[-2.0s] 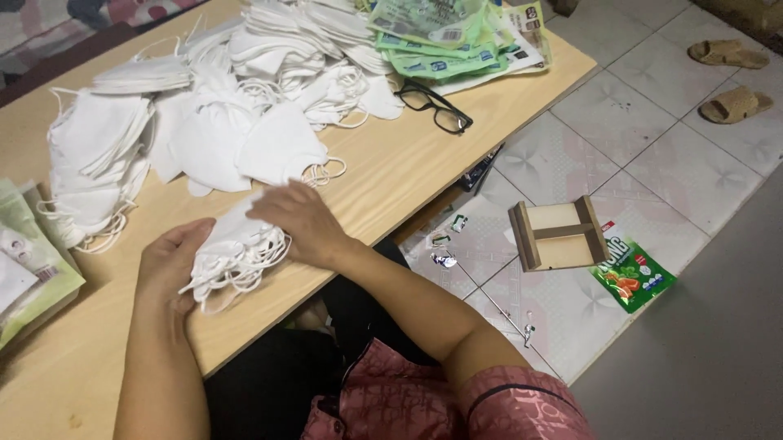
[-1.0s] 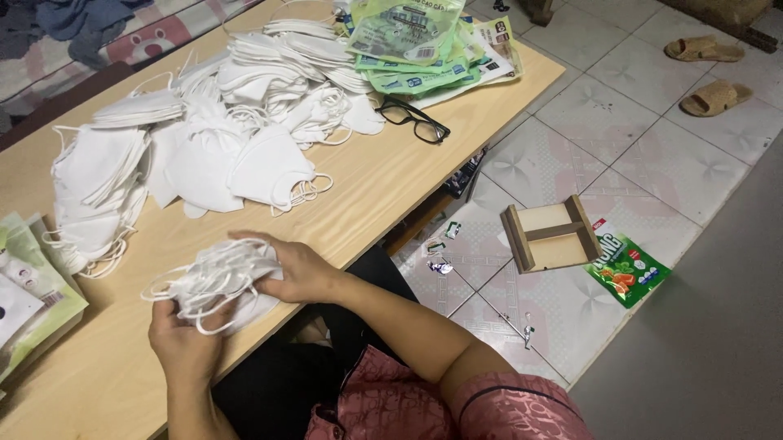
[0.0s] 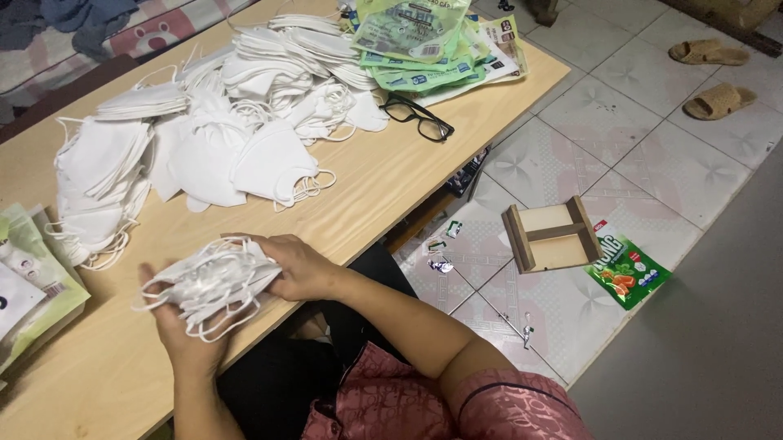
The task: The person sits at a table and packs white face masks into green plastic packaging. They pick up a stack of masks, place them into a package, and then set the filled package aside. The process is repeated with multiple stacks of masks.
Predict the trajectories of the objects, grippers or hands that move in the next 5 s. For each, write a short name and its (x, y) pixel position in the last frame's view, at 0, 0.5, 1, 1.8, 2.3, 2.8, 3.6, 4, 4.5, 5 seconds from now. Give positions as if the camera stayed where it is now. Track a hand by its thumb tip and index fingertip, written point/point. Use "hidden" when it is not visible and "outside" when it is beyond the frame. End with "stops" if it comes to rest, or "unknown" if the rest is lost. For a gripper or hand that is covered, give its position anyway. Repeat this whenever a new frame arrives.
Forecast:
stack of white face masks: (214, 284) (217, 280) (223, 282) (224, 264) (218, 267) (252, 216) (222, 274) (226, 300) (235, 301) (235, 311)
left hand: (249, 303)/(146, 269) (237, 305)/(164, 272) (240, 302)/(157, 274) (173, 308)/(184, 283) (170, 306)/(184, 293) (191, 301)/(173, 299) (199, 337)/(182, 302) (234, 325)/(161, 290) (245, 326)/(201, 297) (256, 326)/(214, 298)
right hand: (265, 289)/(227, 240) (257, 284)/(242, 206) (267, 287)/(236, 223) (258, 278)/(251, 213) (256, 277)/(255, 208) (284, 229)/(282, 205) (259, 279)/(255, 254) (258, 315)/(240, 246) (255, 313)/(237, 242) (248, 314)/(240, 230)

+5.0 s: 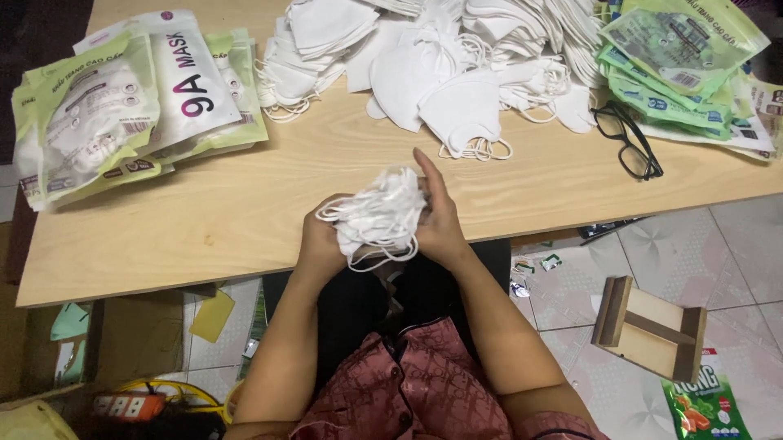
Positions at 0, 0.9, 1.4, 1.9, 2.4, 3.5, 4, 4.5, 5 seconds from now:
stack of white face masks: (377, 218) (351, 211) (352, 219) stops
left hand: (387, 240)/(366, 197) (326, 205)/(320, 191) (323, 205)/(325, 186) (326, 208)/(327, 190) (331, 208)/(329, 191) (333, 206)/(330, 195) stops
right hand: (384, 227)/(419, 151) (417, 196)/(412, 169) (405, 212)/(411, 172) (401, 211)/(412, 167) (400, 214)/(398, 195) (400, 216)/(395, 202) (391, 236)/(391, 206) (394, 220)/(396, 190) (398, 222)/(396, 195)

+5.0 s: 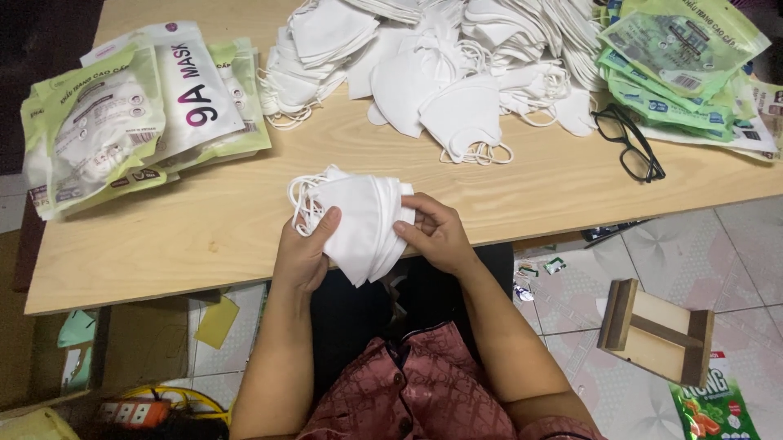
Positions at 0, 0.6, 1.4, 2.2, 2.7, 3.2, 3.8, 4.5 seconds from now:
stack of white face masks: (357, 224) (359, 225) (360, 225) (361, 224) (359, 211) (364, 198) (359, 192) (357, 203)
left hand: (335, 211)/(333, 202) (336, 213)/(333, 203) (338, 216)/(334, 206) (338, 213)/(335, 203) (356, 231)/(320, 187) (362, 231)/(321, 167) (364, 217)/(321, 181) (358, 233)/(341, 200)
right hand: (397, 226)/(395, 199) (401, 222)/(394, 204) (402, 220)/(396, 199) (393, 230)/(391, 203) (390, 215)/(402, 170) (394, 225)/(401, 171) (395, 223)/(398, 184) (393, 224)/(395, 198)

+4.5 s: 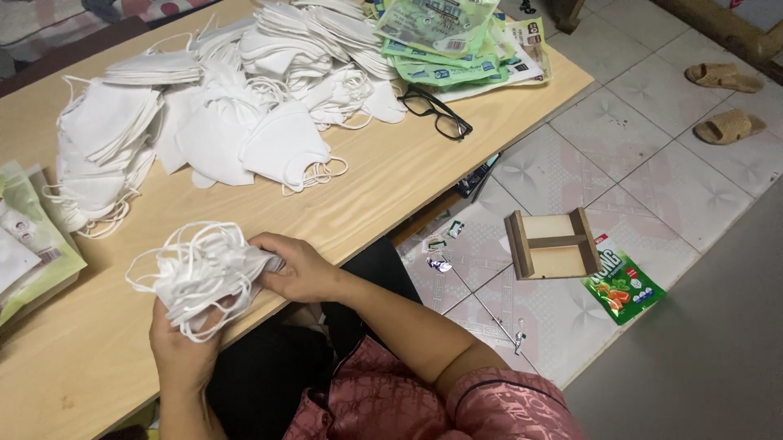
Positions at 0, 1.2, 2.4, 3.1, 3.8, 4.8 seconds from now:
stack of white face masks: (208, 276) (210, 287) (213, 292) (210, 287) (151, 315) (335, 166)
light green mask pouch: (436, 20) (442, 12) (444, 5) (405, 42) (248, 207) (241, 244)
left hand: (227, 304)/(195, 280) (203, 304)/(193, 299) (211, 310)/(201, 306) (206, 309)/(200, 305) (159, 334)/(123, 317) (302, 214)/(297, 199)
right hand: (255, 280)/(244, 255) (450, 56)/(443, 32) (418, 56)/(433, 46) (383, 63)/(382, 56) (217, 337)/(195, 301) (354, 180)/(358, 161)

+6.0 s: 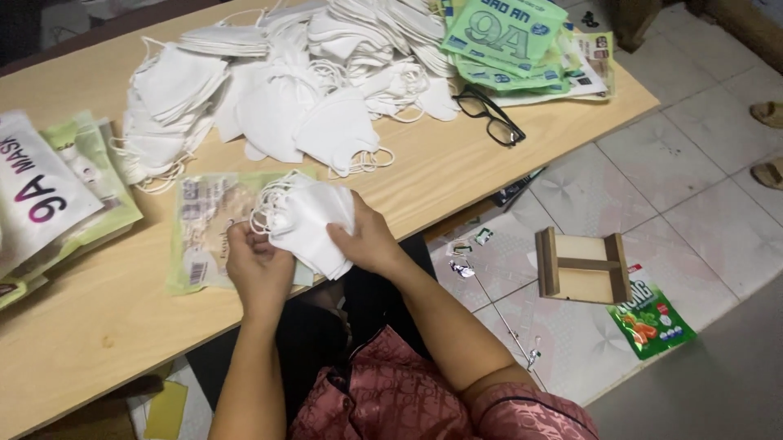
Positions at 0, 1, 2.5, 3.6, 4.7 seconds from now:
stack of white face masks: (308, 222) (317, 230) (251, 255) (260, 244) outside
light green mask pouch: (235, 230) (236, 230) (267, 248) (275, 246) (8, 433)
left hand: (281, 237)/(264, 229) (279, 239)/(277, 231) (320, 262)/(322, 245) (270, 304)/(282, 267) outside/(37, 436)
right hand: (331, 228)/(341, 195) (326, 233)/(307, 213) (323, 250)/(328, 237) (325, 247)/(319, 232) (146, 378)/(163, 360)

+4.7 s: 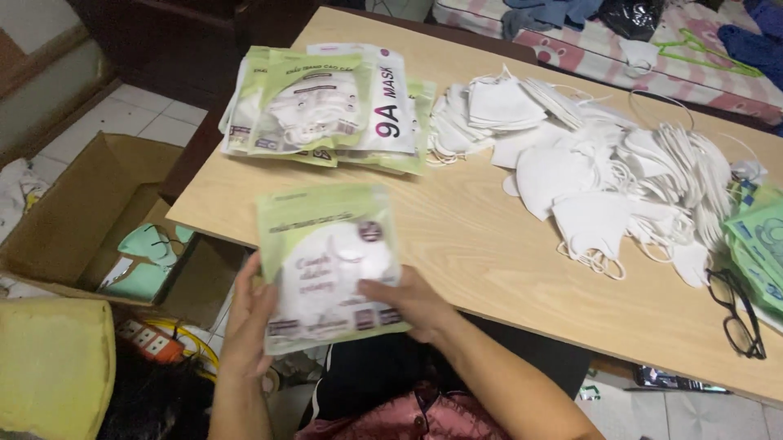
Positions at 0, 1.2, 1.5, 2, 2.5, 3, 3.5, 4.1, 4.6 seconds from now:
stack of white face masks: (333, 279) (314, 219) (314, 219) (314, 219) (293, 215) (286, 208) stops
light green mask pouch: (330, 265) (314, 212) (314, 212) (314, 212) (292, 209) (286, 203) stops
pile of filled mask packages: (324, 108) (335, 105) (335, 101) (340, 94) stops
stack of white face masks: (502, 105) (502, 105) (502, 105) (502, 105) (502, 105) (501, 114) (532, 86) (598, 232) hidden
left hand: (276, 285)/(260, 255) (279, 114)/(248, 111) (283, 110)/(255, 109) (288, 192)/(249, 143) (326, 271)/(312, 223) (400, 256)/(392, 219) (429, 280)/(414, 244) (426, 276)/(409, 243) (423, 276)/(408, 246)
right hand: (357, 286)/(360, 279) (381, 160)/(363, 132) (379, 156)/(366, 125) (411, 214)/(408, 171) (455, 189)/(458, 159) (503, 141)/(497, 99) (553, 119)/(557, 87) (608, 204)/(620, 159) (530, 142)/(515, 96)

